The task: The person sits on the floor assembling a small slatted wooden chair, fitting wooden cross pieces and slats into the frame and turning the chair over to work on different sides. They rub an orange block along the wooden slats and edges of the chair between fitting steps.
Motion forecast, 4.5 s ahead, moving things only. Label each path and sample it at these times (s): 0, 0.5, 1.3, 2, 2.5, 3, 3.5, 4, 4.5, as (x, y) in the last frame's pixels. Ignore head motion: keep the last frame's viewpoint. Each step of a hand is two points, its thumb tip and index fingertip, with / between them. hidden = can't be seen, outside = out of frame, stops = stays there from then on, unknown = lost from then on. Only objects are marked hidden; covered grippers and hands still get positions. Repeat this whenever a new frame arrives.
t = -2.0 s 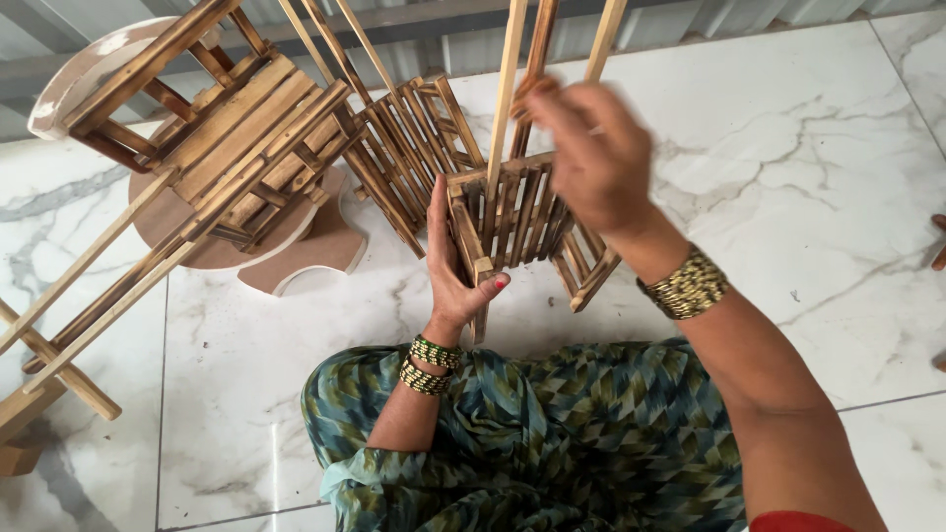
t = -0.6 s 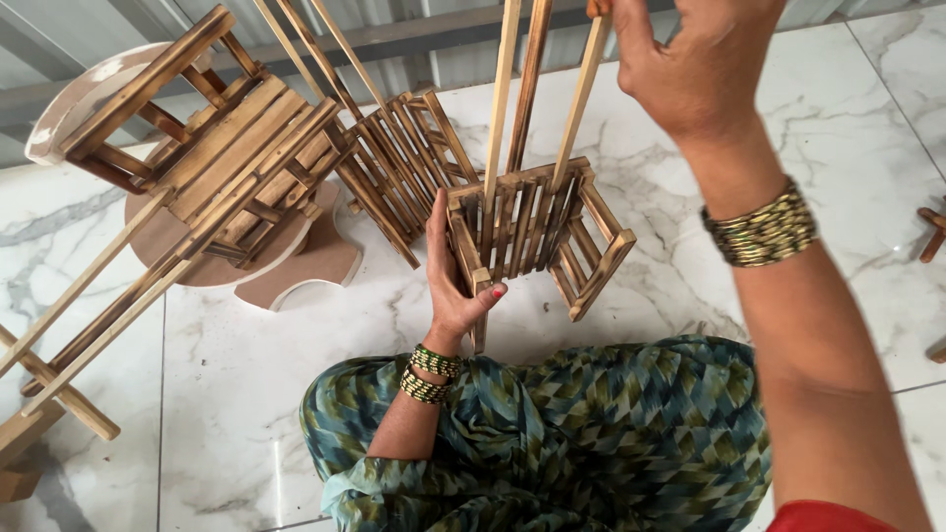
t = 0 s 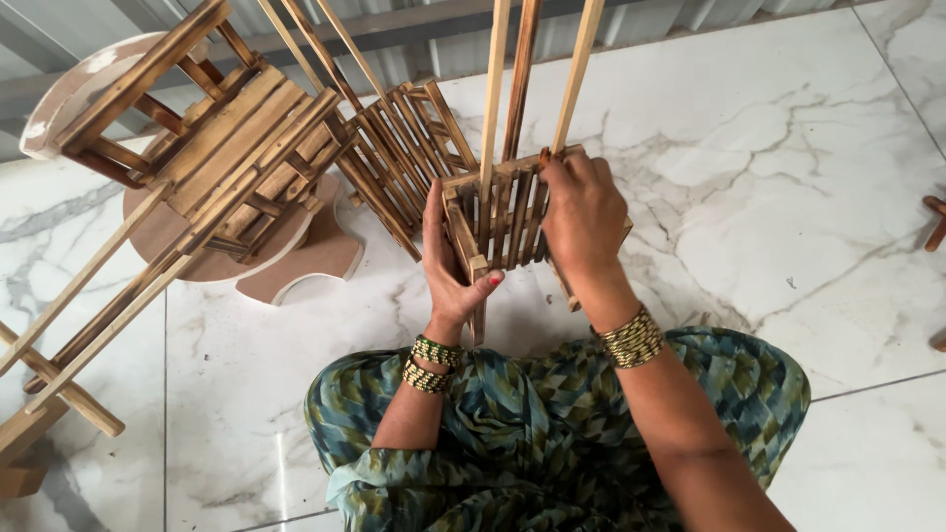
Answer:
slatted wooden chair-like frame with long poles: (514, 185) (497, 180) (521, 178) (515, 175) (534, 191) (544, 203) (550, 199) (572, 210) (558, 201)
small orange rubbing pad: (548, 155) (515, 175) (607, 198) (582, 190) (568, 87) (545, 146) (558, 141) (601, 154) (564, 121)
left hand: (497, 275)/(436, 182) (483, 273)/(425, 183) (491, 274)/(436, 177) (502, 270)/(425, 179) (495, 286)/(444, 185) (484, 286)/(455, 186) (484, 283)/(460, 178) (475, 264)/(479, 164) (520, 222)/(506, 180)
right hand: (558, 180)/(546, 166) (525, 197)/(516, 186) (614, 199)/(606, 195) (599, 175)/(595, 172) (598, 80)/(588, 63) (558, 156)/(555, 139) (587, 154)/(591, 139) (620, 175)/(612, 143) (558, 138)/(579, 135)

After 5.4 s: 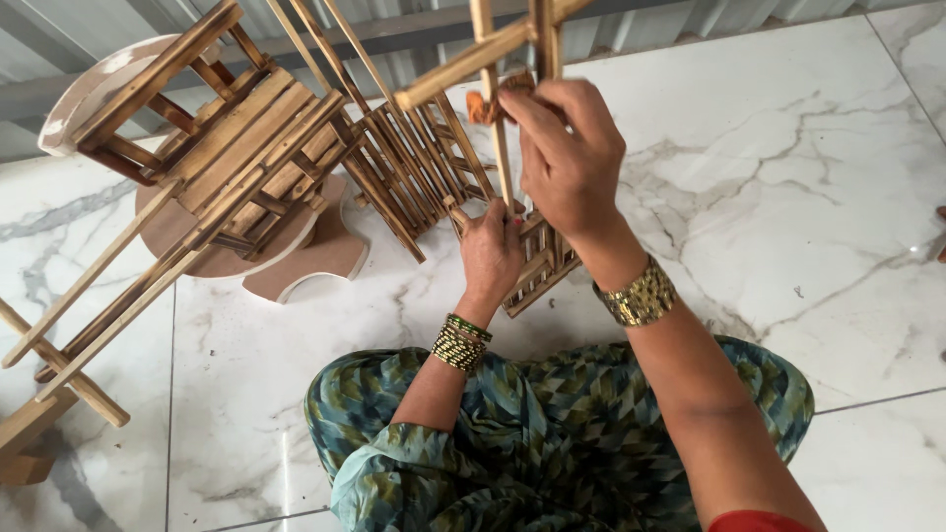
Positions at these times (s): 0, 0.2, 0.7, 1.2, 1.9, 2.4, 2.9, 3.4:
slatted wooden chair-like frame with long poles: (535, 229) (531, 226) (522, 221) (516, 207) (511, 205) (527, 219) (519, 216) (518, 197)
small orange rubbing pad: (494, 100) (485, 80) (502, 139) (527, 175) (513, 200) (525, 61) (536, 199) (540, 110)
left hand: (513, 219)/(514, 215) (512, 214)/(506, 217) (508, 198)/(495, 204) (501, 181)/(481, 195) (497, 181)/(480, 194) (503, 201)/(485, 210) (502, 194)/(480, 208) (496, 172)/(480, 192)
right hand: (522, 107)/(504, 88) (499, 96)/(486, 74) (544, 145)/(520, 123) (537, 173)/(529, 155) (513, 202)/(506, 190) (540, 63)/(531, 48) (542, 189)/(530, 187) (549, 119)/(543, 119)

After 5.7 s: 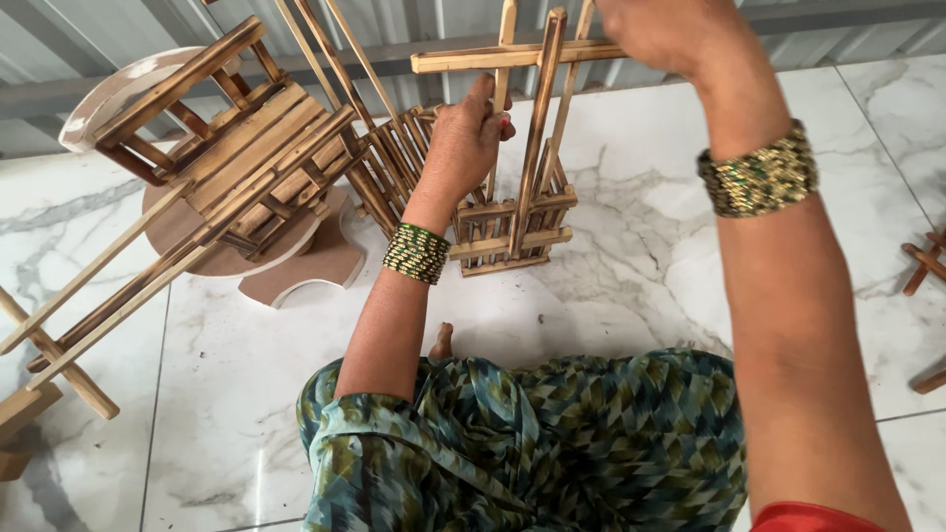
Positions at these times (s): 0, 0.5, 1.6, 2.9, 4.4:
slatted wooden chair-like frame with long poles: (517, 207) (520, 205) (522, 202) (537, 198) (531, 203)
small orange rubbing pad: hidden (607, 17) (539, 113) (579, 172) hidden
left hand: (498, 113)/(499, 96) (494, 117)/(494, 91) (501, 158)/(503, 161) (511, 191)/(497, 180) (509, 190)/(510, 201)
right hand: (597, 4)/(584, 13) outside/(619, 2) (556, 138)/(544, 111) (581, 185)/(572, 175) (540, 218)/(544, 207)

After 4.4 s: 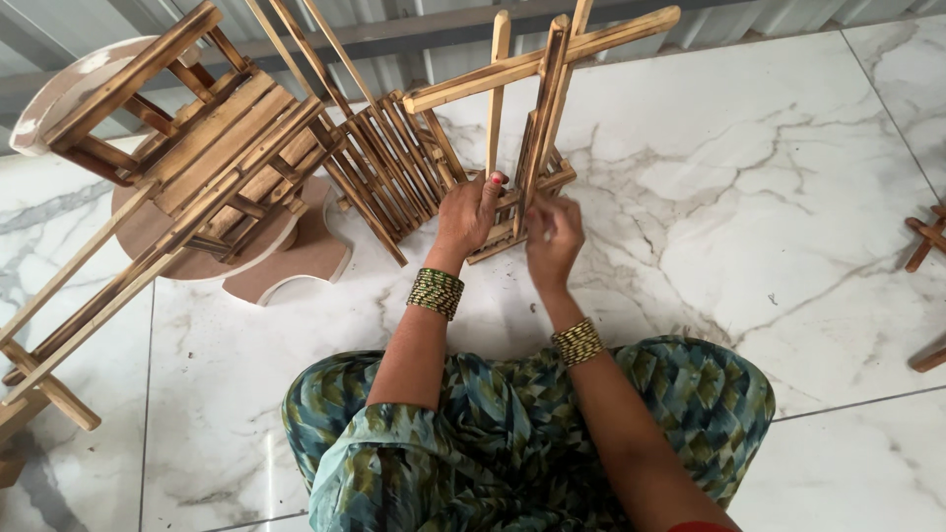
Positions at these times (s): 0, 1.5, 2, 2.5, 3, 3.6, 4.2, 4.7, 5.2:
left hand: (496, 176)/(499, 186) (495, 179)/(495, 189) (497, 176)/(504, 179) (478, 155)/(506, 167) (486, 155)/(510, 169) (488, 159)/(512, 176) (489, 159)/(510, 182) stops
right hand: (530, 204)/(534, 193) (539, 189)/(536, 177) (544, 212)/(541, 205) (474, 231)/(470, 224) (476, 222)/(478, 221) (484, 223)/(489, 216) (498, 222)/(494, 219) (537, 198)/(532, 187) (544, 190)/(541, 176)

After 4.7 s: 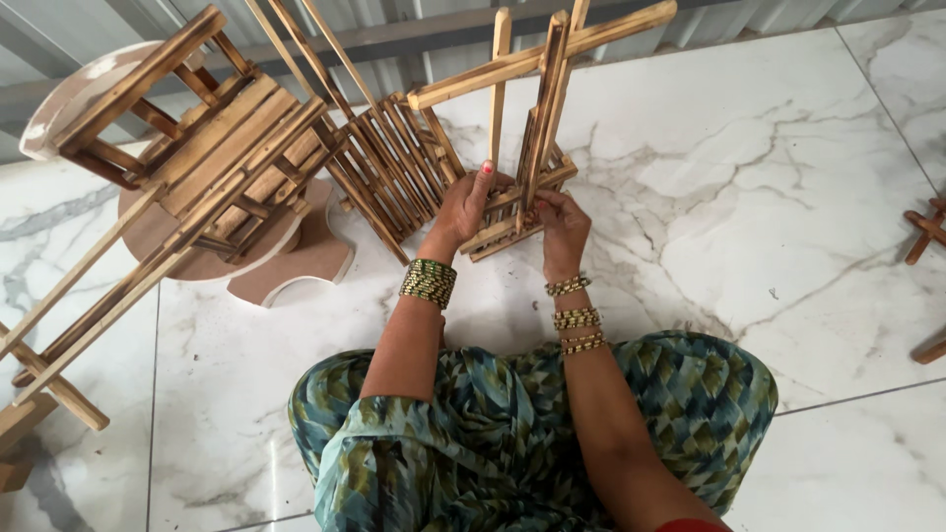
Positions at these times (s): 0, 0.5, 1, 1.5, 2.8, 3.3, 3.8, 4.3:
slatted wooden chair-like frame with long poles: (522, 186) (521, 185) (524, 187) (504, 184) (515, 189) (521, 163) (533, 155) (544, 159)
small orange rubbing pad: hidden hidden hidden (544, 208) (572, 184) (522, 183) (539, 196) (515, 215)
left hand: (488, 162)/(507, 183) (486, 161)/(506, 184) (510, 189)/(501, 193) (474, 165)/(467, 186) (486, 153)/(479, 174) (478, 133)/(485, 160) (484, 127)/(492, 155) (495, 134)/(502, 159)
right hand: (537, 196)/(532, 186) (545, 189)/(541, 174) (541, 207)/(539, 196) (554, 214)/(551, 206) (578, 202)/(576, 199) (521, 207)/(522, 207) (539, 214)/(540, 197) (525, 221)/(520, 211)

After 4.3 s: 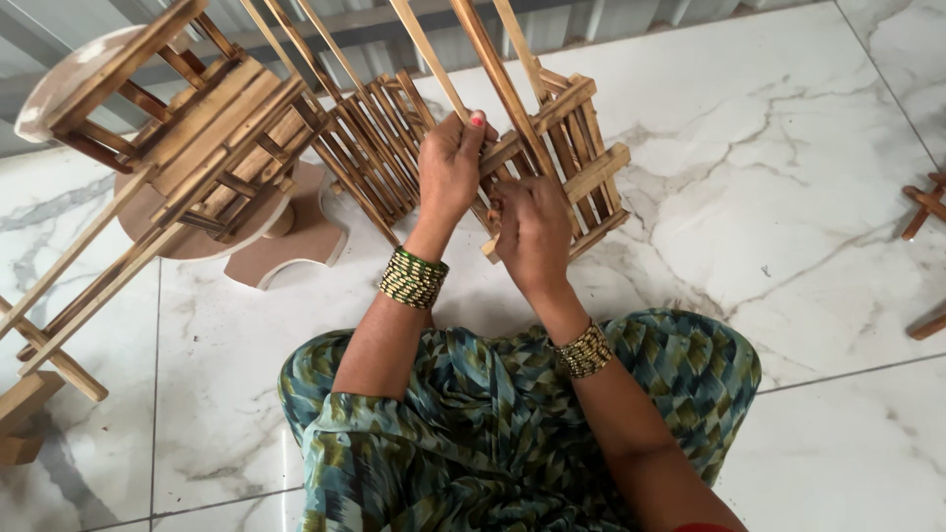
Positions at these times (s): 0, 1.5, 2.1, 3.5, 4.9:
slatted wooden chair-like frame with long poles: (528, 136) (522, 114) (527, 110) (504, 125) (497, 147)
small orange rubbing pad: (498, 192) (475, 239) hidden (498, 181) (528, 181)
left hand: (477, 111)/(487, 138) (470, 95)/(477, 119) (474, 95)/(479, 116) (450, 119)/(462, 140) (451, 125)/(457, 153)
right hand: (509, 198)/(503, 188) (483, 247)/(479, 247) (498, 205)/(493, 203) (507, 204)/(498, 187) (536, 193)/(527, 186)

